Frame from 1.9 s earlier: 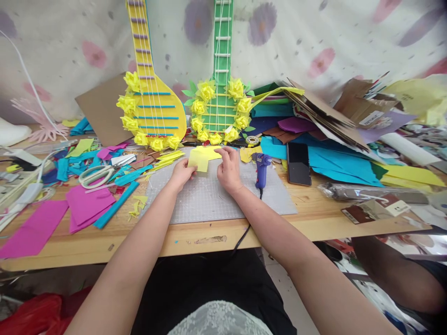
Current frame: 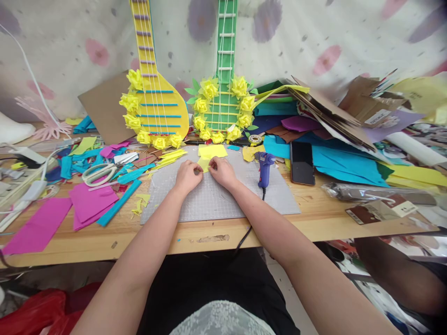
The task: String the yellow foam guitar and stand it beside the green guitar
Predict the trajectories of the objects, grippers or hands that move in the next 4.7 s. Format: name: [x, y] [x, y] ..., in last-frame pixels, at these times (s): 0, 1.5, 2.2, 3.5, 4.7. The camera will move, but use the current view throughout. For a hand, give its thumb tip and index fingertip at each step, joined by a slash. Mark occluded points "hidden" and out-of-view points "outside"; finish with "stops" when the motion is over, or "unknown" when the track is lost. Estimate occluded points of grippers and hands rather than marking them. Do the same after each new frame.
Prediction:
left hand: [201, 173]/[202, 172] [194, 172]/[201, 165] [204, 174]/[209, 174] [208, 170]/[209, 169] [210, 174]/[208, 171]

